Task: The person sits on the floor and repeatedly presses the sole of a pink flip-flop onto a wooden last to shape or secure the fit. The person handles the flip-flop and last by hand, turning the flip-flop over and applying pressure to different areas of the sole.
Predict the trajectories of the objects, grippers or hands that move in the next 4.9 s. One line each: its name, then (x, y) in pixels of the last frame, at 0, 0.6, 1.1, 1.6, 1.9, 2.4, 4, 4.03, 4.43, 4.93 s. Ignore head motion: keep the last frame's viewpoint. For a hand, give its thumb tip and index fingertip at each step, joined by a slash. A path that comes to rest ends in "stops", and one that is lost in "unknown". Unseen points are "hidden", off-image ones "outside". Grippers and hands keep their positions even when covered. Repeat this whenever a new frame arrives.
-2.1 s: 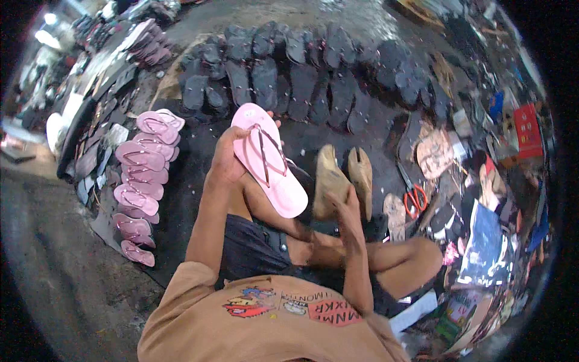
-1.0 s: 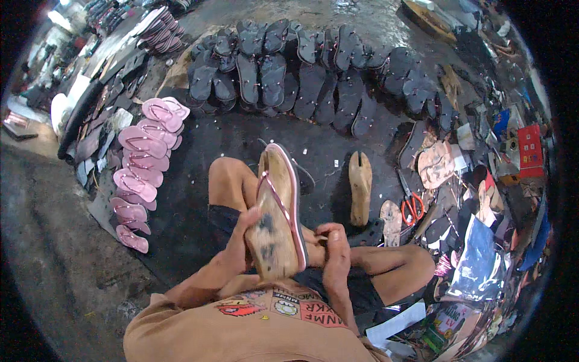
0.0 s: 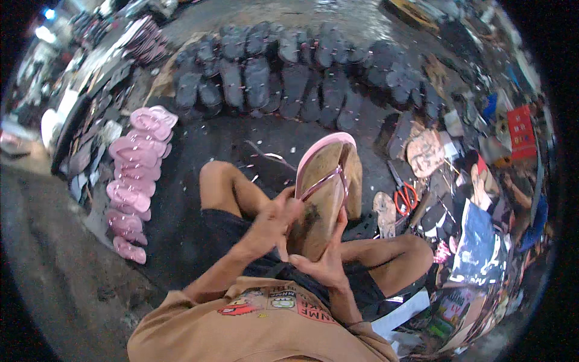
wooden shoe last: (318, 204) (327, 198) (278, 224) (325, 170) (325, 170) (325, 170) (322, 193) (325, 192) (287, 201) (286, 195)
pink flip-flop with black sole: (318, 186) (325, 182) (269, 140) (278, 197) (265, 216) (120, 193) (124, 184) stops
pink flip-flop with black sole: (271, 165) (271, 165) (271, 165) (271, 165) (271, 165) (271, 165) (260, 166) (258, 164) (253, 156) (277, 172)
left hand: (296, 202)/(301, 193) (287, 207)/(300, 210) (244, 169)/(244, 162) (268, 217)/(258, 189) (262, 234)/(259, 208) (132, 194)/(130, 198) (238, 134)/(257, 117) (235, 133)/(257, 117) (241, 124)/(247, 103) (248, 169)/(273, 157)
right hand: (293, 259)/(329, 203) (301, 247)/(351, 194) (278, 256)/(313, 213) (312, 184)/(329, 145) (311, 208)/(309, 183) (296, 174)/(303, 156) (322, 208)/(335, 188) (326, 212)/(337, 192) (301, 244)/(311, 203) (282, 235)/(298, 203)

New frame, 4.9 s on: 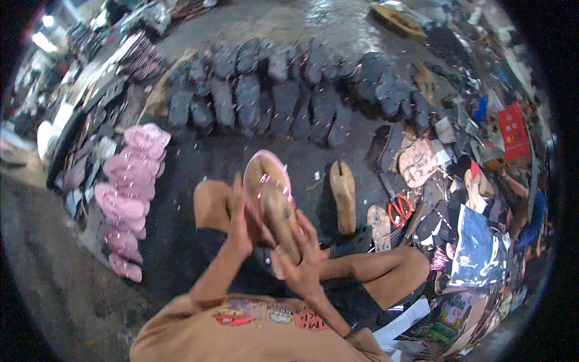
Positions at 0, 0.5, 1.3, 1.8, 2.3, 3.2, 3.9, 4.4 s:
wooden shoe last: (279, 213) (263, 245) (309, 214) (321, 210) (277, 202) (321, 180) stops
pink flip-flop with black sole: (269, 190) (271, 228) (298, 191) (313, 191) (280, 170) (283, 217) (134, 151) (134, 151)
pink flip-flop with black sole: (390, 148) (390, 148) (390, 148) (390, 148) (390, 148) hidden (360, 127) (311, 243)
left hand: (240, 188)/(265, 176) (230, 224)/(262, 222) (274, 215)/(283, 208) (277, 215)/(282, 225) (251, 200)/(257, 191) (259, 242)/(266, 222) (225, 167)/(213, 145) (299, 260)/(316, 253)
right hand: (277, 252)/(291, 220) (293, 242)/(275, 253) (281, 273)/(323, 217) (301, 252)/(335, 204) (265, 250)/(303, 208) (314, 195)/(314, 186) (365, 187)/(360, 180) (318, 244)/(321, 217)

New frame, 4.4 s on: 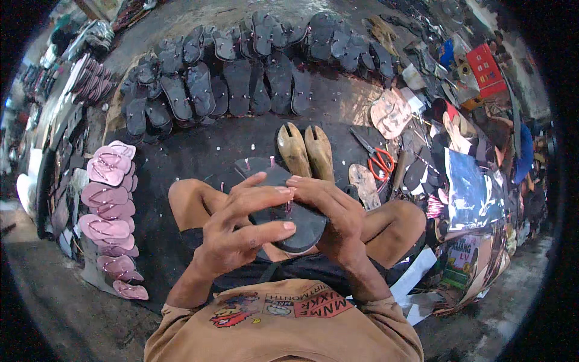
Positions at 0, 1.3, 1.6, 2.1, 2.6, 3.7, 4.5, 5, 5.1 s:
wooden shoe last: (319, 153) (293, 197) (253, 192) (250, 171) (246, 222) (294, 197) (284, 178) (265, 176) (263, 175)
pink flip-flop with black sole: (288, 219) (197, 154) (198, 154) (227, 159) (256, 201) (281, 179) (287, 157) (264, 158) (256, 156)
left hand: (280, 240)/(294, 229) (167, 139)/(155, 129) (191, 137)/(182, 120) (218, 136)/(216, 118) (215, 205)/(243, 203) (253, 212)/(252, 201) (263, 206)/(263, 196) (242, 188)/(264, 178) (242, 184)/(266, 179)
right hand: (299, 217)/(294, 188) (318, 216)/(315, 200) (280, 226)/(284, 192) (268, 199)/(271, 168) (277, 211)/(264, 221) (302, 254)/(291, 204) (270, 247)/(315, 176) (262, 231)/(296, 173) (260, 225)/(299, 169)

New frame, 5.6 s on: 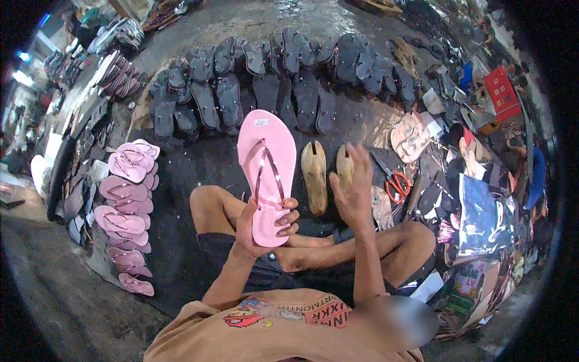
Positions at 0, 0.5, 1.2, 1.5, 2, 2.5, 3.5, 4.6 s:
wooden shoe last: (314, 176) (314, 176) (314, 176) (314, 176) (314, 176) (313, 170) (265, 206) (283, 214)
pink flip-flop with black sole: (267, 176) (289, 215) (109, 190) (115, 180) stops
pink flip-flop with black sole: (326, 111) (329, 108) (334, 103) (256, 186) (290, 234) (253, 190) (250, 190) (289, 186)
left hand: (248, 196)/(290, 199) (284, 247)/(282, 232) (124, 196)/(124, 193) (246, 187)/(234, 161) (284, 241)/(280, 224) (247, 172)/(252, 147) (231, 196)/(254, 181) (283, 219)/(279, 194)
right hand: (331, 178)/(351, 146) (320, 201)/(302, 164) (357, 119)/(366, 110) (320, 212)/(321, 197) (302, 234)/(309, 210) (310, 189)/(329, 170) (277, 247)/(285, 212) (294, 249)/(311, 220)

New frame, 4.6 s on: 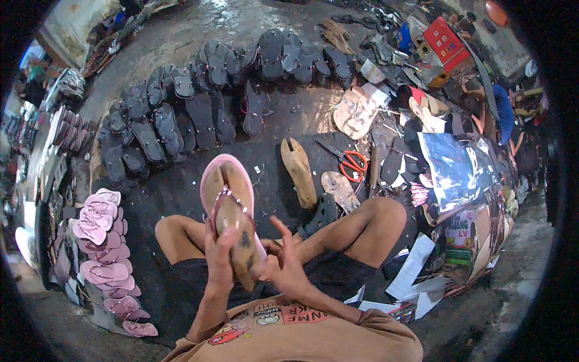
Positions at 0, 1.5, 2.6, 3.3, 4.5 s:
wooden shoe last: (235, 226) (246, 222) (237, 183) (237, 183) (238, 209)
pink flip-flop with black sole: (228, 199) (169, 181) (108, 293) stops
pink flip-flop with black sole: (253, 108) (253, 108) (266, 104) (222, 246) (184, 197)
left hand: (234, 232)/(230, 208) (166, 199)/(164, 195) (122, 294)/(121, 297) (220, 257)/(212, 237) (152, 180)/(148, 162)
right hand: (257, 257)/(268, 225) (250, 250)/(265, 207) (264, 126)/(278, 114) (246, 232)/(235, 201) (270, 243)/(261, 203)

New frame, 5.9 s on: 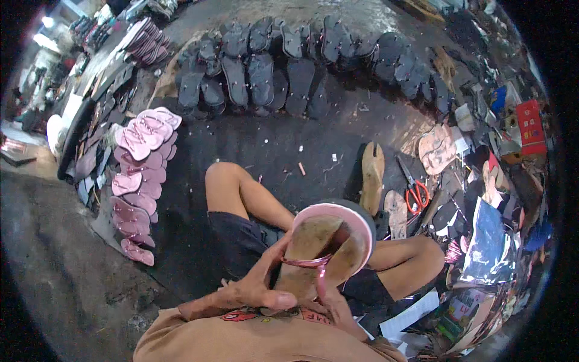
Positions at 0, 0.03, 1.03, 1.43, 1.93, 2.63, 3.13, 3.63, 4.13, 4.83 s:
wooden shoe last: (317, 258) (319, 252) (346, 202) (314, 170) (340, 165) stops
pink flip-flop with black sole: (333, 240) (332, 234) (345, 183) (317, 153) (277, 149) (159, 159) (128, 244) stops
pink flip-flop with black sole: (318, 93) (318, 93) (318, 93) (318, 93) (318, 93) (318, 93) (318, 93) (333, 79) (319, 134) (342, 238)
left hand: (283, 274)/(307, 233) (295, 277)/(310, 227) (309, 207)/(312, 208) (291, 190)/(305, 182) (260, 178)/(248, 158) (165, 195)/(162, 190) (142, 230)/(133, 238) (169, 185)/(158, 174) (269, 156)/(279, 146) (320, 237)/(329, 221)
right hand: (313, 256)/(300, 265) (313, 254)/(300, 260) (320, 256)/(348, 210) (294, 213)/(348, 174) (321, 187)/(353, 150) (326, 111)/(341, 100) (385, 101)/(384, 98) (347, 104)/(363, 87) (353, 190)/(346, 171) (331, 242)/(351, 211)

